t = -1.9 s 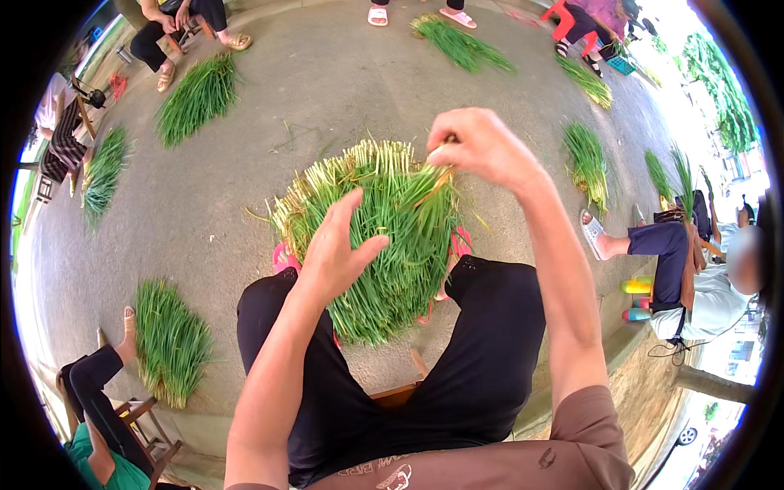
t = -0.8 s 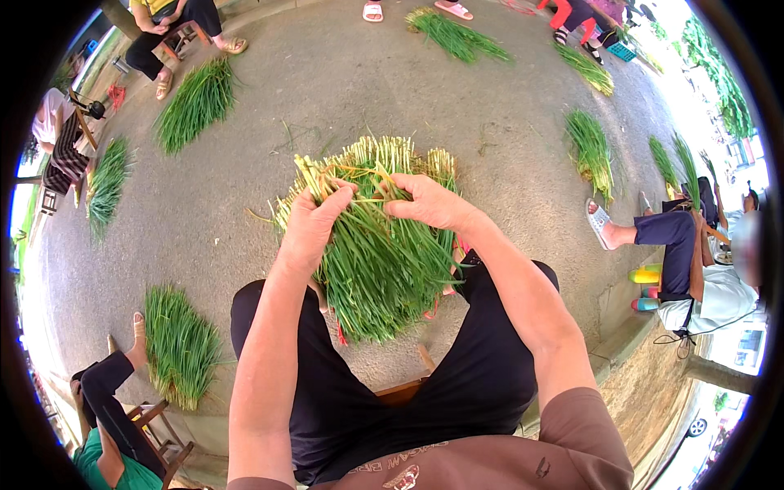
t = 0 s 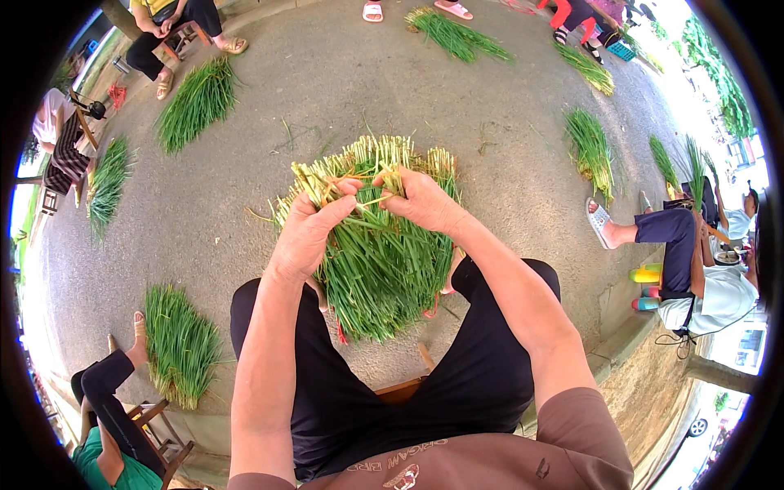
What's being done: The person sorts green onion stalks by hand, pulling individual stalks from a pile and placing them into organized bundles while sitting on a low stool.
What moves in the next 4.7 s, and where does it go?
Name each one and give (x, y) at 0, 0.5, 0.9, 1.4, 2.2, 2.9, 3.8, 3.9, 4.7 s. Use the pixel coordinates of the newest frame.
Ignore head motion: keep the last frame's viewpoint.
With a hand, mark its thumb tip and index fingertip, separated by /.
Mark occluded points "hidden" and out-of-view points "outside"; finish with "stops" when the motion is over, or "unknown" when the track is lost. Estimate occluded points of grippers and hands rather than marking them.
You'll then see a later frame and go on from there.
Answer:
handful of green onions with dry leaves: (350, 238) (286, 293) (325, 264) (355, 262) (336, 139) (248, 169) (265, 173) (243, 181) (221, 189)
small bundle of green onions: (397, 214) (459, 203) (438, 184) stops
thin bunch of clean green onions: hidden hidden hidden hidden hidden hidden (332, 175) (341, 159) (374, 112)
left hand: (348, 200)/(350, 191) (198, 219)/(204, 201) (306, 215)/(310, 205) (364, 240)/(375, 230) (275, 175)/(342, 181) (279, 178)/(279, 164) (301, 189)/(294, 180) (270, 183)/(270, 180) (239, 184)/(245, 182)
right hand: (388, 197)/(384, 186) (451, 171)/(450, 169) (403, 169)/(414, 144) (349, 216)/(346, 214) (363, 215)/(353, 202) (335, 234)/(334, 220) (374, 196)/(375, 187) (387, 176)/(388, 170) (398, 152)/(391, 150)

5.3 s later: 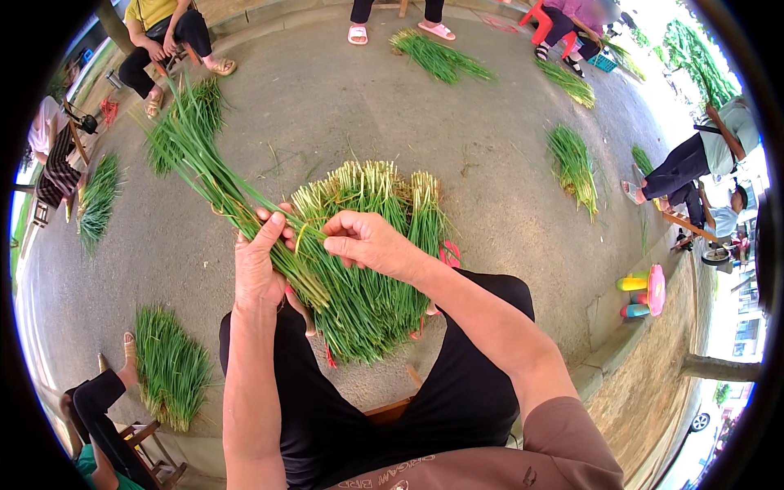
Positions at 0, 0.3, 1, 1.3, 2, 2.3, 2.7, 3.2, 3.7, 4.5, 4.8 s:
handful of green onions with dry leaves: (235, 202) (223, 205) (222, 211) (228, 210) (236, 203) (227, 208) (221, 213) (232, 209) (236, 212) (231, 216) (263, 203)
thin bunch of clean green onions: (288, 214) (290, 222) (302, 226) (293, 225) (295, 219) (300, 218) (299, 224) (300, 223) (303, 220) (309, 225) (319, 228)
left hand: (279, 217)/(268, 215) (265, 214)/(254, 215) (258, 213)/(251, 216) (266, 214)/(259, 213) (280, 217)/(269, 215) (268, 214)/(257, 214) (259, 214)/(249, 215) (276, 213)/(266, 214) (280, 215)/(270, 216) (266, 215)/(259, 216) (302, 216)/(293, 214)
right hand: (327, 243)/(324, 241) (330, 245)/(329, 244) (340, 227)/(336, 219) (332, 244)/(322, 243) (337, 224)/(339, 231) (352, 210)/(350, 216) (390, 177)/(385, 188) (329, 239)/(337, 227) (333, 219)/(347, 219) (379, 245)/(376, 239) (338, 251)/(336, 257)

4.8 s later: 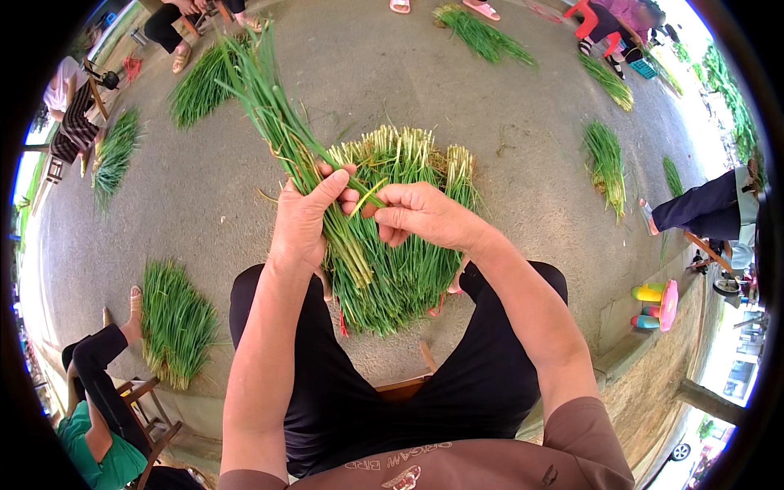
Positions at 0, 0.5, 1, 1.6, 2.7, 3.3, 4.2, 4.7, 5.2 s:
handful of green onions with dry leaves: (298, 153) (273, 167) (282, 155) (292, 156) (261, 222) (286, 257) (220, 300) (319, 242) (338, 252)
thin bunch of clean green onions: (358, 186) (391, 112) (383, 137) (375, 149) (390, 222) (374, 278) (419, 272) (381, 272) (411, 262)
left hand: (341, 171)/(330, 168) (303, 173)/(301, 158) (324, 169)/(324, 154) (337, 175)/(333, 153) (304, 241)/(293, 217) (379, 320)/(355, 320) (289, 299)/(277, 305) (377, 315)/(367, 310) (388, 317)/(381, 312)
right hand: (377, 213)/(372, 219) (406, 165)/(394, 169) (383, 189)/(382, 182) (372, 203)/(377, 190) (413, 276)/(409, 258) (401, 343)/(396, 333) (430, 315)/(436, 311) (384, 324)/(387, 316) (399, 303)/(396, 299)

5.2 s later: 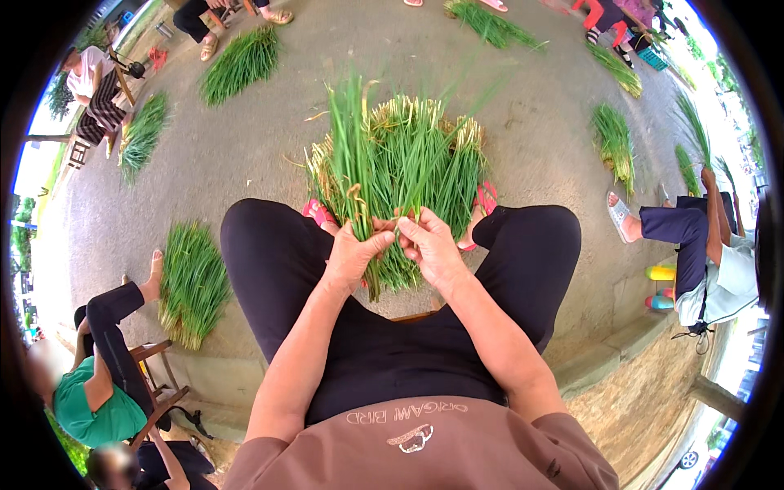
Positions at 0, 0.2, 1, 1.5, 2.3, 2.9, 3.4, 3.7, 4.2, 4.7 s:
handful of green onions with dry leaves: (352, 171) (363, 165) (296, 184) (335, 186) (331, 190) (282, 197) (335, 176) (355, 179) (316, 183) (366, 180)
thin bunch of clean green onions: (414, 181) (416, 177) (501, 159) (428, 164) (377, 194) (445, 164) (403, 184) (412, 180) (490, 160) (474, 162)
left hand: (393, 232)/(388, 231) (395, 237)/(387, 235) (346, 213)/(341, 217) (369, 219)/(370, 208) (368, 218)/(369, 207) (303, 194)/(310, 189) (373, 220)/(367, 212) (385, 231)/(383, 224) (355, 212)/(354, 207) (397, 236)/(394, 230)
right hand: (403, 219)/(402, 217) (402, 223)/(401, 222) (473, 186)/(470, 179) (438, 201)/(422, 204) (390, 240)/(390, 240) (436, 206)/(430, 201) (390, 236)/(391, 230) (400, 220)/(395, 219) (468, 186)/(463, 185) (447, 193)/(443, 192)

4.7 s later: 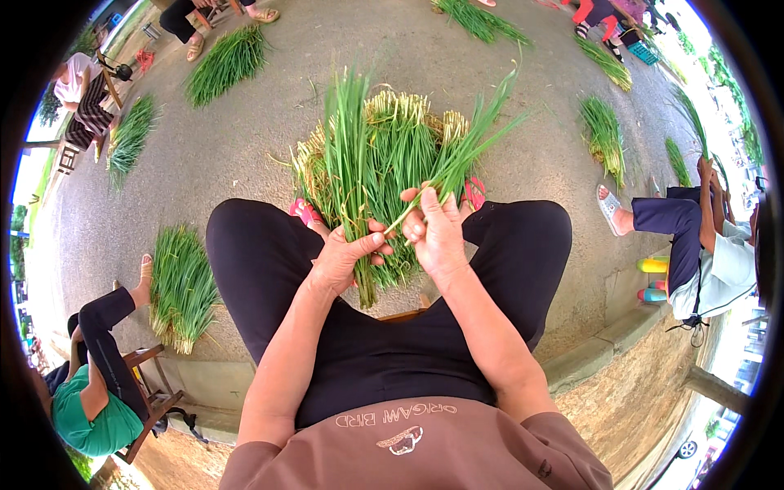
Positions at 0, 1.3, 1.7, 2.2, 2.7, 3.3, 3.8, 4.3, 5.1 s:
handful of green onions with dry leaves: (349, 178) (332, 175) (284, 187) (310, 181) (261, 202) (294, 181) (308, 171) (339, 177) (312, 182)
thin bunch of clean green onions: (459, 157) (457, 139) (400, 175) (379, 176) (459, 144) (423, 153) (394, 158) (403, 155) (492, 148)
left hand: (382, 234)/(378, 228) (363, 215)/(369, 206) (336, 210)/(328, 184) (359, 219)/(345, 183) (282, 198)/(276, 186) (336, 204)/(343, 194) (357, 214)/(352, 209) (376, 229)/(371, 213) (350, 214)/(352, 211)
right hand: (432, 189)/(428, 188) (407, 190)/(402, 179) (373, 231)/(374, 231) (375, 232)/(380, 222) (435, 189)/(440, 185) (393, 210)/(402, 203) (378, 220)/(381, 218) (387, 208)/(385, 207) (454, 175)/(454, 176)

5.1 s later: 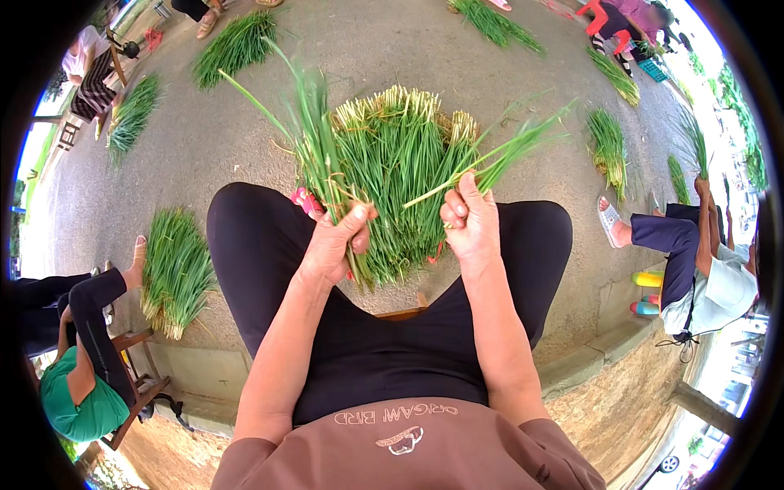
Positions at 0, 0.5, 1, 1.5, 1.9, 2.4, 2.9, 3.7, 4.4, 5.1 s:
handful of green onions with dry leaves: (323, 171) (341, 170) (322, 175) (311, 182) (314, 180) (282, 193) (252, 192) (323, 171) (350, 166) (302, 175)
thin bunch of clean green onions: (508, 152) (459, 146) (462, 141) (449, 140) (378, 175) (493, 141) (540, 164) (418, 163) (465, 153) (518, 155)
left hand: (360, 206)/(362, 204) (379, 216)/(378, 209) (353, 201)/(358, 198) (348, 197)/(350, 182) (349, 196)/(349, 180) (317, 191)/(313, 183) (261, 182)/(264, 182) (369, 199)/(372, 189) (379, 220)/(377, 224) (342, 200)/(347, 208)
right hand: (468, 175)/(468, 176) (418, 194)/(412, 186) (438, 182)/(425, 179) (431, 189)/(423, 191) (373, 230)/(379, 215) (463, 177)/(462, 176) (517, 169)/(510, 172) (393, 212)/(392, 210) (437, 181)/(434, 183) (487, 171)/(483, 172)

